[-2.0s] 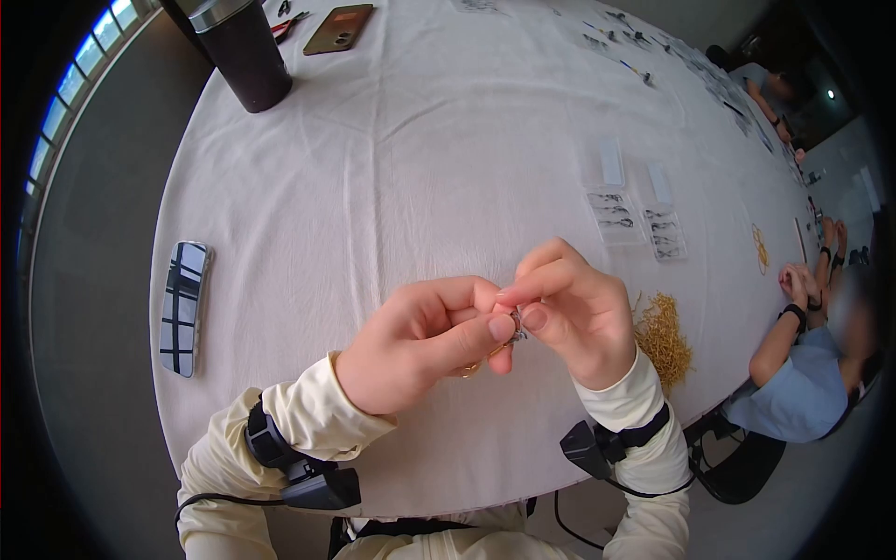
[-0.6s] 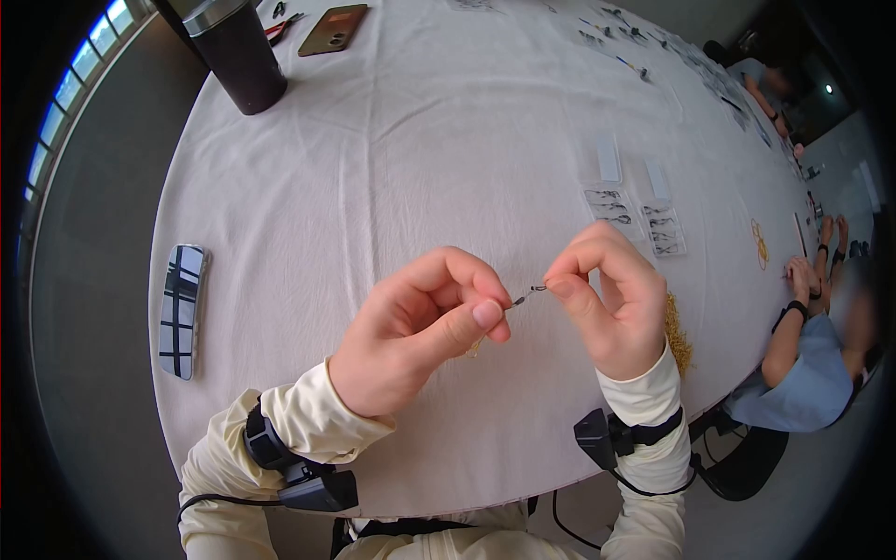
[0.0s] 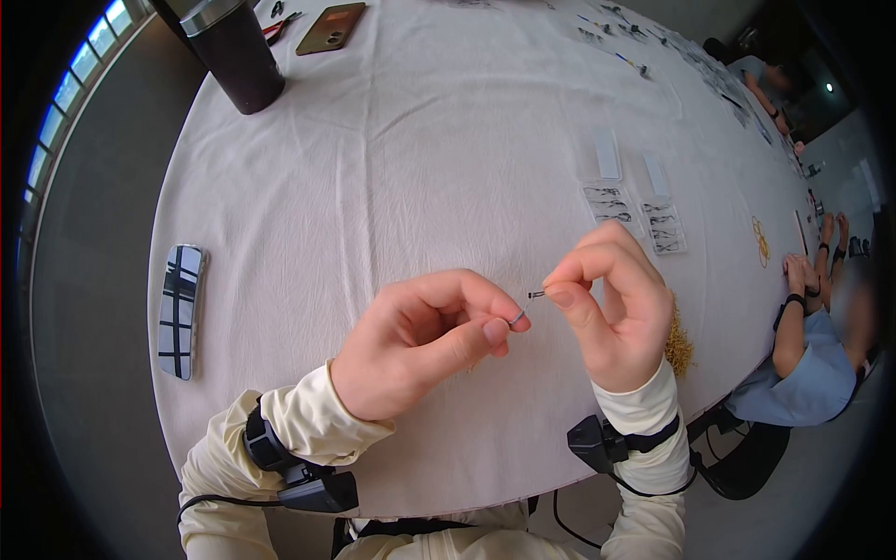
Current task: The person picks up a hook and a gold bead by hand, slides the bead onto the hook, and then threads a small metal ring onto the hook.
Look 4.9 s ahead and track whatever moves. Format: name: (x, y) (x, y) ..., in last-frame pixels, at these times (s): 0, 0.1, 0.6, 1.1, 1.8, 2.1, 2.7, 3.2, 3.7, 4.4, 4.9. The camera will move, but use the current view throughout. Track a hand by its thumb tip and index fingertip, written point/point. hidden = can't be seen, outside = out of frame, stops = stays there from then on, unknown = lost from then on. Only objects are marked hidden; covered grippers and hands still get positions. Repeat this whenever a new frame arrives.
gold eyelet pin: (489, 339) (492, 337) (508, 327) (511, 307) (464, 260) (470, 259) (475, 281) (474, 277) stops
dark fishing hook with cord loop: (532, 298) (531, 299) (565, 276) (570, 265) (508, 278) (476, 291) (492, 274) (479, 283) hidden hidden hidden
dark fishing hook with cord loop: hidden hidden hidden hidden hidden hidden hidden hidden hidden (607, 229) (589, 327)
left hand: (499, 326)/(511, 318) (498, 329)/(509, 326) (500, 343)/(503, 328) (498, 320)/(486, 321) (462, 280)/(462, 274) (453, 271)/(450, 266) (449, 276)/(459, 281) (450, 275)/(457, 278) (450, 282)/(452, 278) (452, 281)/(452, 281) (457, 284)/(459, 277)
right hand: (548, 282)/(558, 284) (548, 282)/(558, 284) (577, 261)/(590, 265) (592, 245)/(602, 254) (536, 271)/(545, 273) (496, 294)/(505, 292) (651, 274)/(657, 273) (662, 261)/(663, 249) (640, 227)/(640, 222) (617, 227)/(622, 222) (594, 307)/(604, 292)

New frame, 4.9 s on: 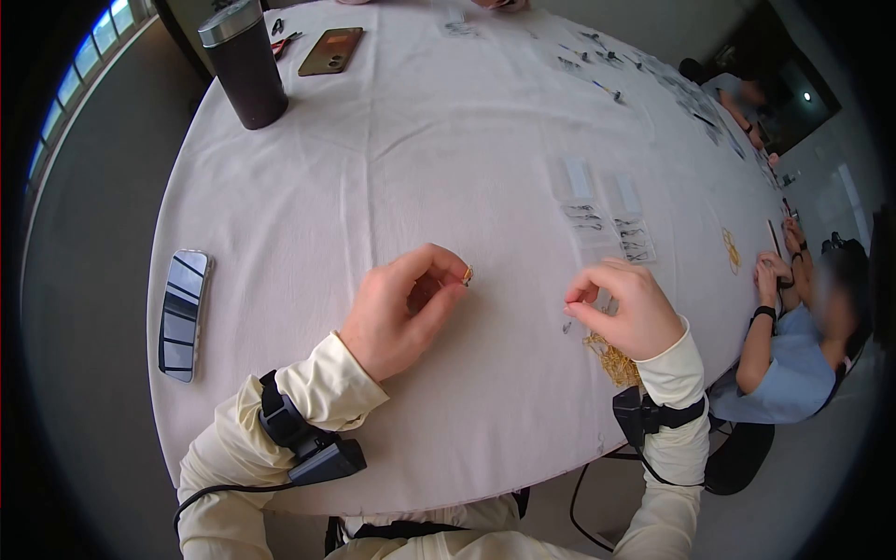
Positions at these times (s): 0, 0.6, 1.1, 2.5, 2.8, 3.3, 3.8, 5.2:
gold eyelet pin: (468, 276) (461, 270) (462, 266) (465, 274) (460, 277) (463, 274) (473, 275) (428, 242)
dark fishing hook with cord loop: (568, 323) (539, 326) (539, 326) (539, 326) (525, 305) (491, 272) (468, 304) (478, 288)
left hand: (453, 288)/(455, 282) (456, 280)/(452, 280) (453, 276)/(452, 278) (455, 283)/(454, 284) (453, 284)/(450, 286) (451, 286)/(450, 282) (463, 289)/(461, 283) (427, 249)/(423, 253)
right hand: (572, 307)/(580, 293) (618, 304)/(618, 301) (622, 306)/(622, 301) (539, 314)/(544, 310) (542, 306)/(546, 304) (494, 277)/(521, 268) (479, 295)/(510, 280) (511, 267)/(502, 253)

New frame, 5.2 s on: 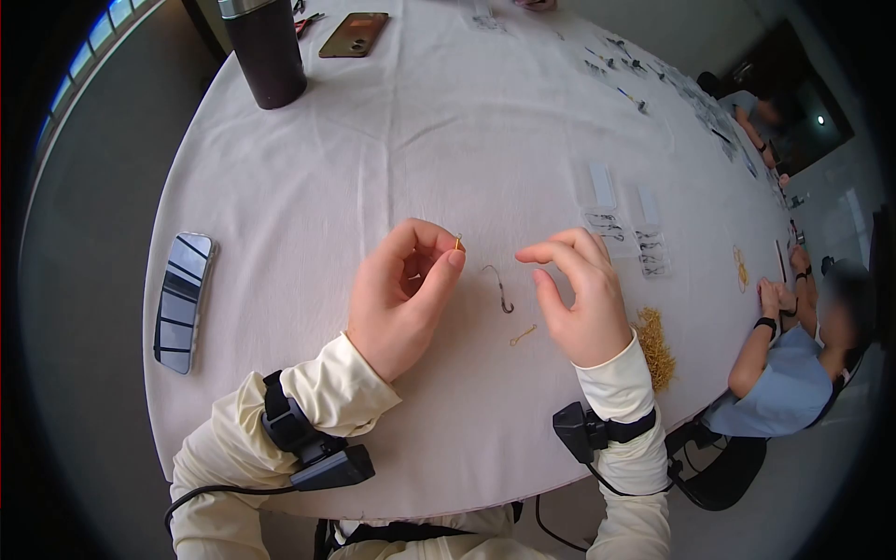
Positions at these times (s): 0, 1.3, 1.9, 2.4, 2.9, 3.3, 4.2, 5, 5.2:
gold eyelet pin: (458, 244) (492, 276) (495, 278) (497, 280) (501, 285) (502, 293) hidden hidden hidden
left hand: (456, 251)/(452, 255) (482, 287)/(478, 280) (477, 287)/(477, 284) (480, 288)/(481, 285) (482, 293)/(484, 290) (479, 297)/(485, 295) (492, 306)/(487, 303) (491, 290)/(486, 293) (493, 290)/(488, 295)
right hand: (536, 273)/(529, 259) (506, 285)/(519, 280) (511, 292)/(515, 293) (511, 292)/(516, 292) (515, 286)/(520, 281) (515, 289)/(517, 283) stops

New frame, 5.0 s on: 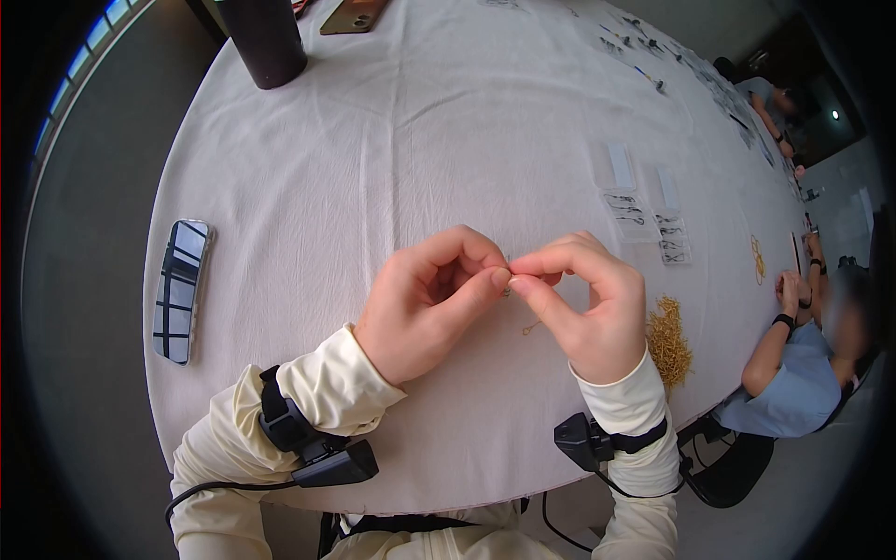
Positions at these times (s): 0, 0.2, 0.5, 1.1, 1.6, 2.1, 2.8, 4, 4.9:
left hand: (502, 278)/(496, 280) (503, 277)/(499, 282) (497, 282)/(494, 286) (497, 288)/(491, 287) (496, 275)/(490, 275) (501, 269)/(497, 275) (500, 291)/(496, 289) (498, 302)/(494, 298) (497, 280)/(501, 281)
right hand: (519, 282)/(524, 270) (523, 278)/(530, 275) (516, 285)/(528, 281) (513, 278)/(524, 276) (524, 267)/(527, 268) (522, 267)/(518, 267) (520, 273)/(523, 269) (530, 293)/(539, 294) (519, 287)/(519, 280)

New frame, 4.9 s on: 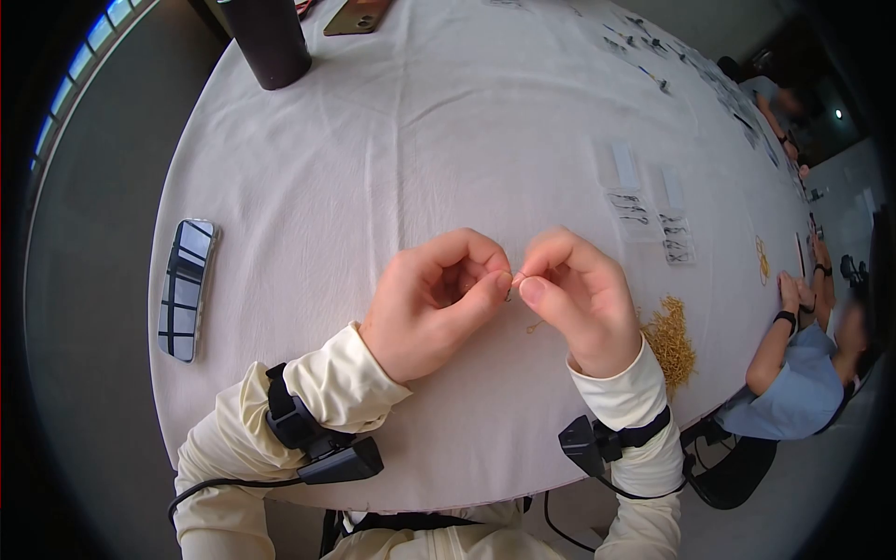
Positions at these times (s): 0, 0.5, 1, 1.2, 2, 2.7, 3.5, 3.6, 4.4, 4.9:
dark fishing hook with cord loop: (510, 290) (515, 297) (520, 303) (504, 266) (510, 262) (527, 266) (524, 265) (526, 262) (518, 266) (517, 268)
left hand: (501, 279)/(504, 280) (510, 295)/(513, 288) (512, 289)/(511, 289) (485, 248)/(494, 256) (478, 239)/(488, 244) (512, 275)/(507, 277) (504, 258)/(504, 272) (502, 256)/(504, 271) (503, 265)/(499, 271) (503, 269)/(500, 274)
right hand: (522, 286)/(522, 279) (535, 282)/(532, 283) (531, 267)/(526, 270) (531, 269)/(521, 264) (530, 260)/(516, 261) (545, 260)/(534, 258) (534, 270)/(546, 267) (533, 270)/(550, 266) (533, 284)/(540, 272) (533, 285)/(539, 271)

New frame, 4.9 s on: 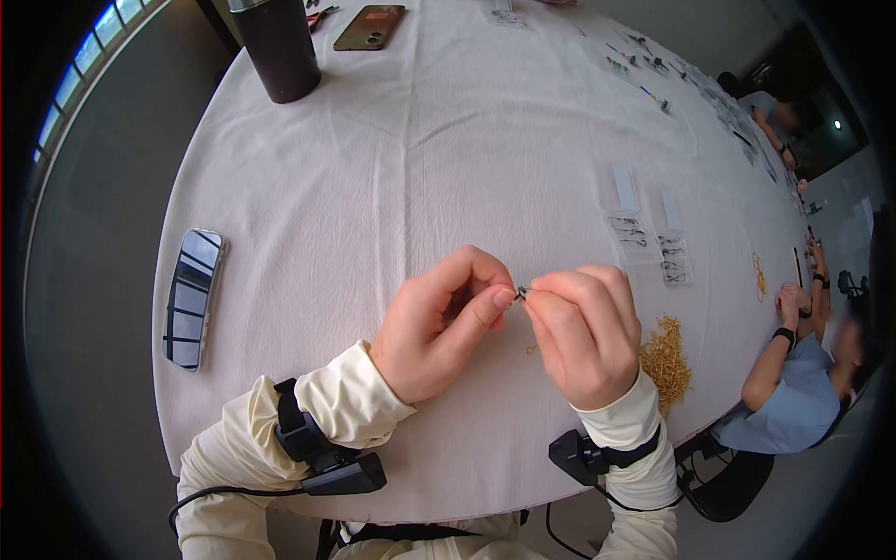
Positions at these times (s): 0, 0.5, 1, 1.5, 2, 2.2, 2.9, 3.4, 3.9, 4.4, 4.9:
dark fishing hook with cord loop: (519, 293) (526, 298) (523, 295) (508, 281) (513, 294) (518, 303) (527, 315) (534, 323) (554, 301) (538, 310) (533, 308)
left hand: (507, 293)/(503, 298) (503, 308)/(511, 298) (501, 305)/(510, 296) (490, 293)/(489, 283) (498, 295)/(498, 289) (501, 307)/(504, 299) (504, 317)/(505, 310) (512, 328)/(511, 325) (517, 313)/(513, 310) (504, 285)/(500, 293) (518, 320)/(513, 317)
right hand: (535, 309)/(540, 296) (534, 304)/(545, 292) (531, 306)/(531, 289) (531, 323)/(522, 286) (531, 302)/(529, 285) (530, 301)/(530, 291) (555, 298)/(560, 298) (542, 317)/(549, 316) (566, 292)/(567, 302) (548, 306)/(554, 314) (545, 305)/(549, 309)

